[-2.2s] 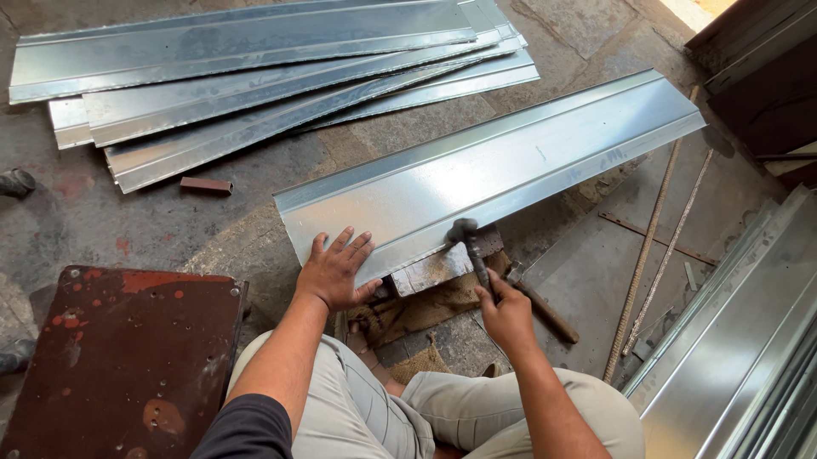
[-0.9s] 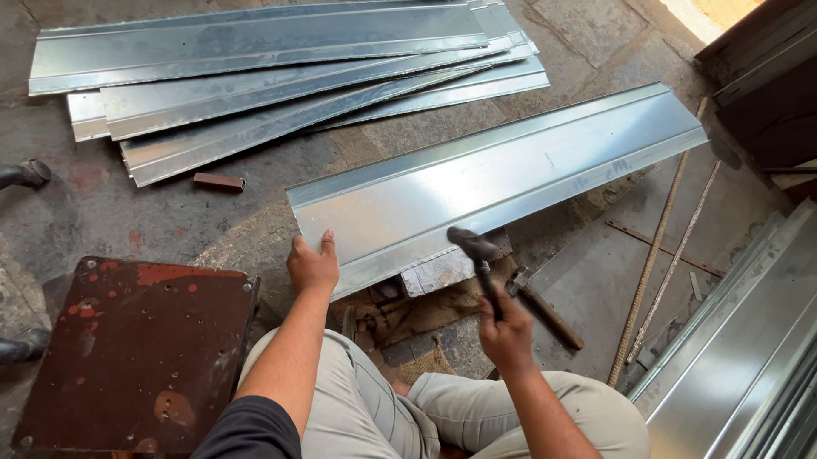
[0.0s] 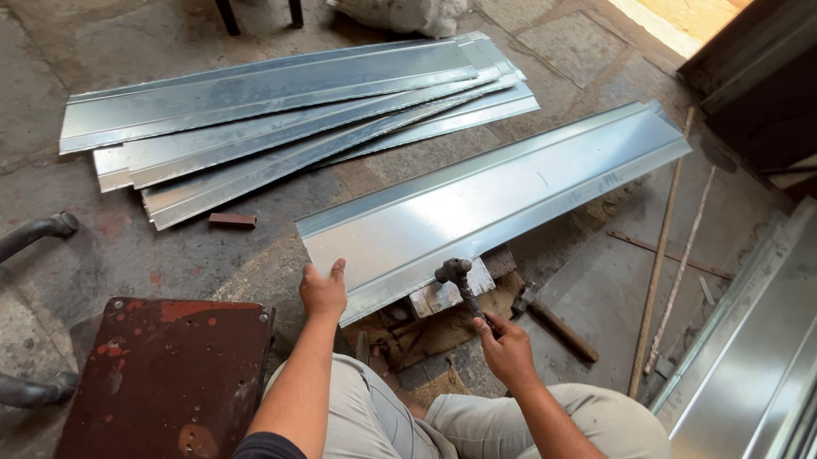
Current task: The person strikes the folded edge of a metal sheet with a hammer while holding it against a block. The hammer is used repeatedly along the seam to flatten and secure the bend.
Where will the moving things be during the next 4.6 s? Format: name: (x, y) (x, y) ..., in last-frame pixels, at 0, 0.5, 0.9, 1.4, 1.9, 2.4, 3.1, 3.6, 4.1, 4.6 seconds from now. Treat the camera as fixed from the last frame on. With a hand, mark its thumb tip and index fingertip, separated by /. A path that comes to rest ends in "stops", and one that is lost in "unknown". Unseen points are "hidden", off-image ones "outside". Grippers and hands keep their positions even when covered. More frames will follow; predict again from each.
long galvanized metal sheet: (498, 204) (451, 220) (444, 230) (444, 222) (432, 223) (465, 207) (463, 207) (456, 210) (453, 208) (446, 214)
ball-peen hammer with dark handle: (467, 296) (520, 323) (511, 315) (475, 270) (479, 271) (504, 261) (470, 289) (474, 300) (656, 350) (712, 333)
left hand: (343, 259)/(321, 269) (271, 283)/(247, 294) (265, 288)/(238, 307) (266, 301)/(216, 303) (324, 211)/(291, 222) (342, 196)/(315, 216) (347, 189)/(322, 215) (340, 193)/(315, 215) (334, 199)/(310, 222) (326, 201)/(300, 221)
right hand: (477, 321)/(479, 314) (514, 336)/(511, 342) (501, 328)/(503, 332) (479, 296)/(489, 281) (480, 297)/(490, 280) (502, 292)/(506, 284) (478, 316)/(485, 289) (491, 323)/(496, 301) (566, 326)/(575, 301) (669, 347)/(672, 309)

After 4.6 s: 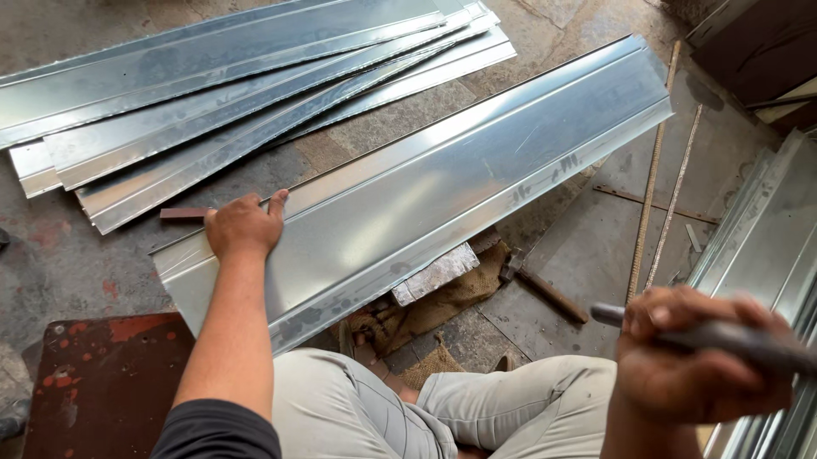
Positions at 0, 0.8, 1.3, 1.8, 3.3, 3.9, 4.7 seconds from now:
long galvanized metal sheet: (424, 194) (418, 197) (413, 199) (399, 206) (375, 219) (369, 225) (351, 237)
ball-peen hammer with dark handle: (734, 342) (637, 367) (729, 359) (740, 266) (489, 275) (498, 282) (524, 250)
left hand: (286, 190)/(260, 214) (278, 191)/(253, 215) (276, 195)/(249, 217) (262, 201)/(237, 217) (230, 210)/(206, 221) (221, 222)/(195, 233) (199, 234)/(173, 241)
right hand: (685, 357)/(686, 311) (540, 325)/(539, 312) (714, 377)/(693, 326) (688, 315)/(674, 306) (487, 307)/(488, 301) (496, 309)/(503, 294) (531, 292)/(526, 287)

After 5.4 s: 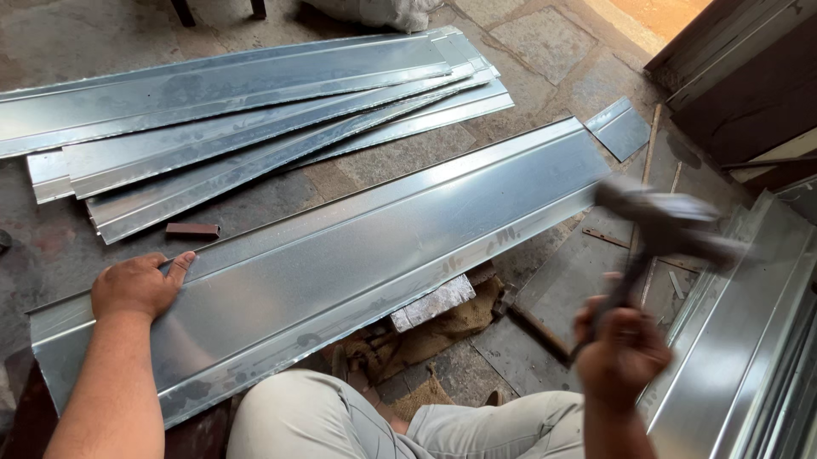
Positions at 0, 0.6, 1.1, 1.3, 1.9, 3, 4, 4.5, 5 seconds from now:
long galvanized metal sheet: (345, 265) (354, 267) (322, 281) (323, 277) (331, 262) (313, 275) (319, 272) (314, 274) (308, 277)
ball-peen hammer with dark handle: (641, 261) (460, 306) (453, 309) (475, 297) (469, 301) (573, 332) (617, 318) (519, 283) (472, 305)
left hand: (192, 253)/(163, 262) (196, 269)/(169, 280) (353, 214)/(321, 210) (352, 195)/(322, 204) (352, 184)/(324, 202) (333, 200)/(320, 205) (339, 203)/(316, 217) (349, 204)/(320, 207) (352, 226)/(322, 199)
right hand: (624, 317)/(607, 296) (473, 334)/(481, 325) (465, 338)/(469, 332) (488, 334)/(486, 321) (497, 334)/(496, 315) (550, 349)/(551, 327) (605, 358)/(602, 332) (525, 329)/(527, 314) (484, 344)/(488, 332)

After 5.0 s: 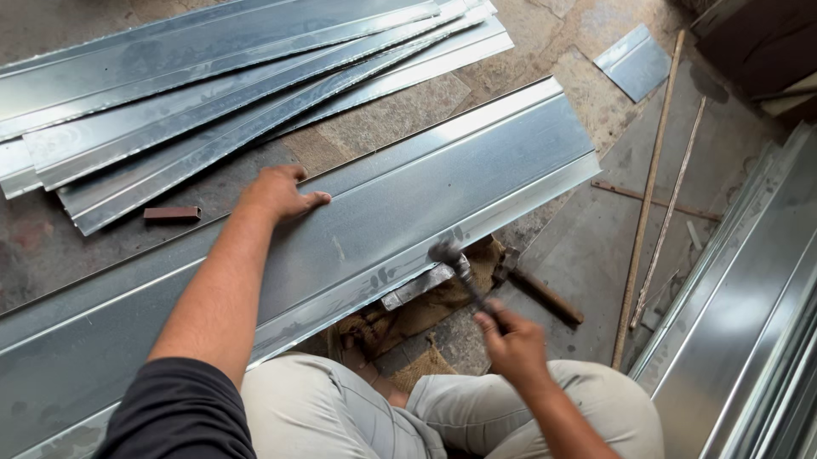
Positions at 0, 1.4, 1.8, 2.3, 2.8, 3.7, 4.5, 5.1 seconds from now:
long galvanized metal sheet: (296, 259) (286, 263) (282, 267) (277, 269) (278, 270) (260, 277) (258, 281) (252, 286)
ball-peen hammer with dark handle: (466, 278) (560, 242) (460, 292) (637, 361) (730, 377) (484, 272) (733, 282) (744, 297)
left hand: (335, 202)/(304, 176) (336, 203)/(288, 192) (330, 219)/(286, 192) (332, 223)/(283, 183) (331, 229)/(288, 184) (323, 234)/(281, 187) stops
right hand: (479, 318)/(484, 304) (562, 304)/(575, 276) (478, 326)/(486, 309) (536, 329)/(536, 308) (727, 403)/(689, 367) (498, 314)/(499, 298) (678, 346)/(675, 309) (670, 344)/(665, 301)

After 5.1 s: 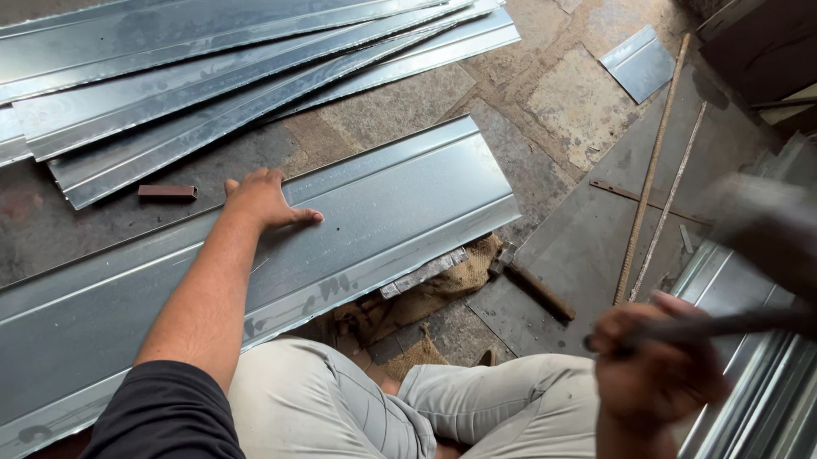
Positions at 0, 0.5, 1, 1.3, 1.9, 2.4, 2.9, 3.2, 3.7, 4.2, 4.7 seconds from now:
long galvanized metal sheet: (245, 274) (240, 279) (239, 280) (235, 280) (232, 281) (229, 285) (221, 282) (220, 288) stops
ball-peen hammer with dark handle: (740, 312) (537, 254) (473, 282) (731, 369) (733, 390) (675, 291) (506, 264) (687, 405) (739, 381) (541, 255) (486, 262)
left hand: (323, 225)/(281, 178) (321, 225)/(284, 174) (315, 228)/(286, 177) (312, 231)/(270, 176) (324, 229)/(277, 176) (332, 231)/(286, 178) (337, 225)/(290, 173) (338, 228)/(294, 169) (345, 228)/(296, 176) (345, 221)/(295, 179) (344, 219)/(295, 181)
right hand: (665, 354)/(662, 312) (540, 312)/(542, 293) (491, 327)/(489, 320) (720, 389)/(698, 344) (749, 423)/(705, 375) (634, 337)/(609, 327) (524, 313)/(510, 321) (679, 402)/(621, 364) (733, 398)/(681, 363) (559, 313)/(553, 298) (501, 305)/(496, 312)

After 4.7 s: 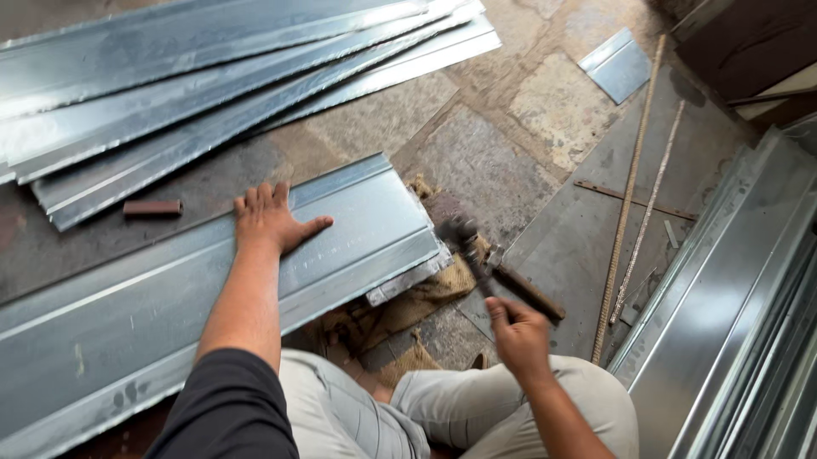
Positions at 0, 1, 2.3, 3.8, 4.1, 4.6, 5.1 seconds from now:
ball-peen hammer with dark handle: (475, 264) (560, 284) (459, 279) (677, 247) (444, 288) (525, 305) (668, 303)
right hand: (490, 306)/(486, 313) (535, 314)/(529, 302) (485, 313)/(490, 302) (626, 315)/(604, 301) (463, 327)/(467, 319) (509, 331)/(501, 317) (586, 334)/(576, 309)

